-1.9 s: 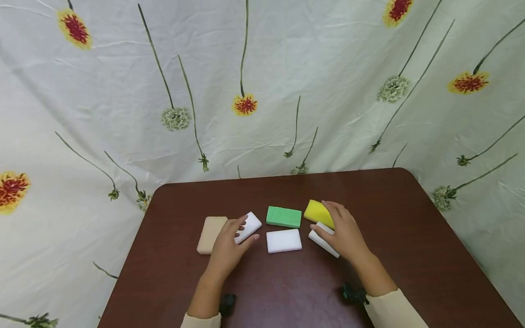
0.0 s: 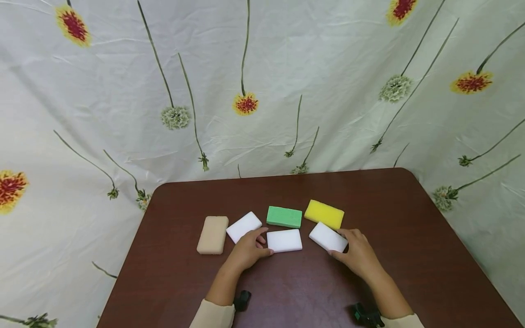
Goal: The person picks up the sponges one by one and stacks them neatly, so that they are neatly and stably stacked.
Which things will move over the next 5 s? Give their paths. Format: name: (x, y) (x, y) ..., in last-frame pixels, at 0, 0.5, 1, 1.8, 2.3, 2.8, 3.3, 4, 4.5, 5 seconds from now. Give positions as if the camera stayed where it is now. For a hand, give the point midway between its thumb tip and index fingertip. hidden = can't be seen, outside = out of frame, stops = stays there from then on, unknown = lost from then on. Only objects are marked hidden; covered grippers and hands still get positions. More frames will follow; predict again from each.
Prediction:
white sponge: (328, 239) (329, 239) (326, 237) (315, 234) (306, 234) (296, 236) (290, 237) (285, 239) stops
right hand: (323, 242) (326, 246) (325, 243) (317, 237) (307, 237) (298, 237) (292, 238) (286, 239) stops

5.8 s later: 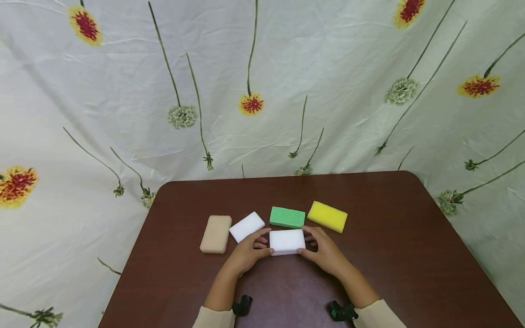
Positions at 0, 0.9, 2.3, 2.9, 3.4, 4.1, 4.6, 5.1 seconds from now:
right hand: (289, 238) (308, 223) (331, 216) (330, 219) (330, 220) (330, 218) (329, 218) (322, 220)

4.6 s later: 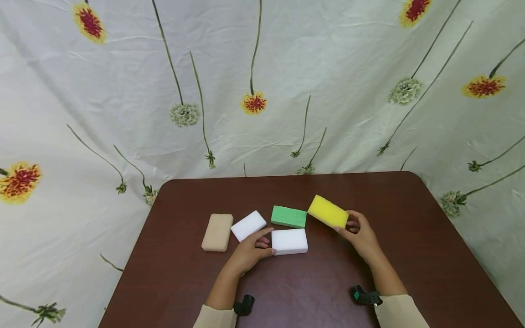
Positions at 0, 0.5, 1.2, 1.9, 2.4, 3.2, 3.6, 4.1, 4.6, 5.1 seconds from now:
yellow sponge: (328, 213) (321, 216) (307, 224) (296, 232) (291, 238) stops
right hand: (331, 218) (324, 220) (310, 226) (300, 231) (294, 236) (292, 237) (292, 237) (294, 233) (299, 221) (298, 215)

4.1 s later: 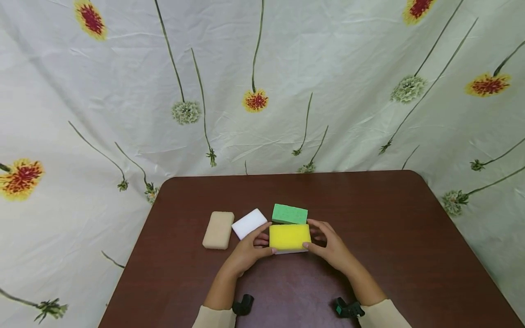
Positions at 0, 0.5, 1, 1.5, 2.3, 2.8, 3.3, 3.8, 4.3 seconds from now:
right hand: (294, 232) (300, 219) (299, 214) (296, 211) (292, 212) (290, 212) (291, 212) (293, 212) (296, 210)

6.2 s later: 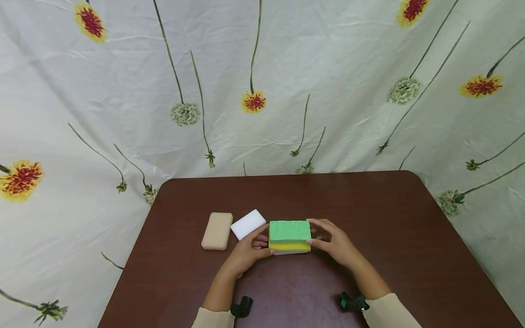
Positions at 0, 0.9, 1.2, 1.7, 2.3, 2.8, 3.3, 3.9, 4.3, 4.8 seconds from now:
left hand: (262, 236) (262, 236) (262, 236) (262, 232) (260, 233) (246, 231) (235, 231) (227, 231) stops

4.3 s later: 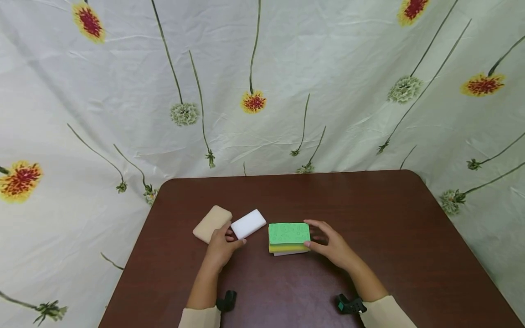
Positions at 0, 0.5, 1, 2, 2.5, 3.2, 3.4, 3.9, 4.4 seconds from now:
white sponge: (249, 224) (249, 224) (250, 223) (250, 223) (250, 219) (255, 216) (256, 216) (263, 219) (275, 225)
left hand: (228, 230) (230, 230) (230, 231) (230, 229) (229, 225) (231, 222) (233, 221) (239, 223) (251, 226)

